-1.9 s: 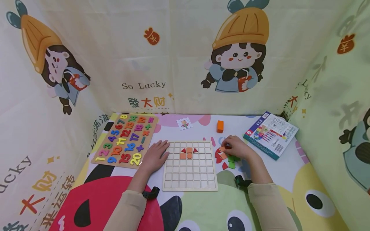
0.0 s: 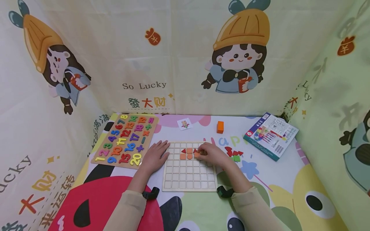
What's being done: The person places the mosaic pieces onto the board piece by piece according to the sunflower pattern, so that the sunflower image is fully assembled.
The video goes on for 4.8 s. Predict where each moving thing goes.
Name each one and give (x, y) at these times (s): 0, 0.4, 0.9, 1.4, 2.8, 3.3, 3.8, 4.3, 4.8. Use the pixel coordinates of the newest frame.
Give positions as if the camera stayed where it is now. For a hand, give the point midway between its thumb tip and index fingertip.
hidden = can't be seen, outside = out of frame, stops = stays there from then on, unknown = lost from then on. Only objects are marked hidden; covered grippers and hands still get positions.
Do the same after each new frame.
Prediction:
right hand: (197, 157) (196, 158) (196, 159) (204, 155) (241, 155) (241, 153) (240, 152) (241, 151) (243, 151)

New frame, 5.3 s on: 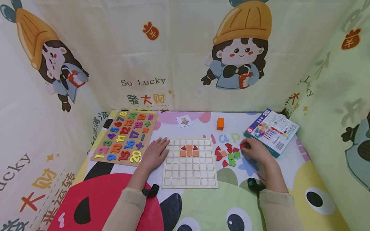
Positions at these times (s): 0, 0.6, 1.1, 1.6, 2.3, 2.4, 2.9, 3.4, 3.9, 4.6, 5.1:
red triangle mosaic tile: (242, 146) (226, 145) (200, 150) (186, 156) (183, 159) stops
right hand: (242, 148) (226, 148) (200, 152) (185, 159) (181, 162) (181, 162) (181, 161) (190, 154) (213, 145) (225, 153) (225, 155)

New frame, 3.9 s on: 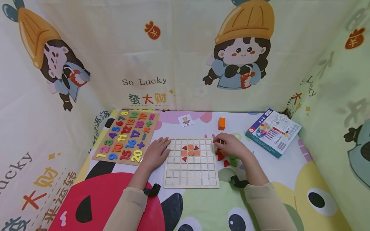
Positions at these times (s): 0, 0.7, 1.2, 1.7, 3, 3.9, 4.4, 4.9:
orange square mosaic tile: (225, 153) (225, 153) (225, 152) (226, 150) (200, 153) (191, 159) stops
right hand: (214, 145) (226, 153) (226, 155) (227, 152) (202, 155) (191, 162) stops

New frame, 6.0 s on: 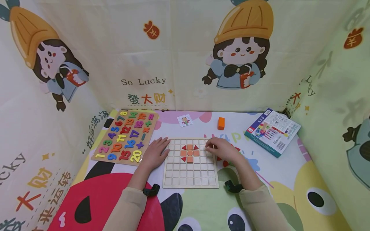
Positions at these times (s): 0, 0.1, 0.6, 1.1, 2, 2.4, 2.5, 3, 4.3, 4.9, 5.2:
red triangle mosaic tile: (219, 148) (219, 148) (219, 148) (219, 148) (214, 147) (206, 152) (205, 153) (198, 156) (196, 159) stops
right hand: (206, 150) (211, 148) (220, 149) (219, 150) (216, 149) (208, 154) (206, 155) (199, 159) stops

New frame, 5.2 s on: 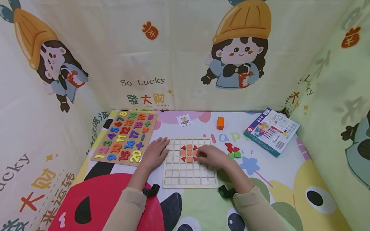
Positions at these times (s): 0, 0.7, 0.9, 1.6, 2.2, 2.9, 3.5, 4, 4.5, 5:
green square mosaic tile: (237, 155) (237, 155) (237, 155) (237, 155) (237, 154) (231, 151) (207, 156) (194, 163) (190, 166) (190, 166)
right hand: (197, 161) (218, 151) (227, 151) (242, 154) (240, 156) (234, 154) (209, 159) (196, 166) (191, 170) (191, 170)

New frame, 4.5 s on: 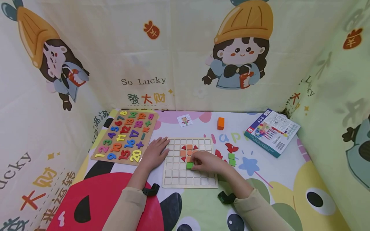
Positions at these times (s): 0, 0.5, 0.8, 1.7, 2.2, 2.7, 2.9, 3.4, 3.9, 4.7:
green square mosaic tile: (231, 156) (231, 156) (231, 156) (231, 156) (231, 156) (231, 156) (231, 156) (231, 155) (231, 155) (221, 154)
right hand: (191, 170) (191, 170) (191, 169) (194, 165) (218, 157) (236, 156) (236, 157) (235, 158) (233, 158) (223, 157)

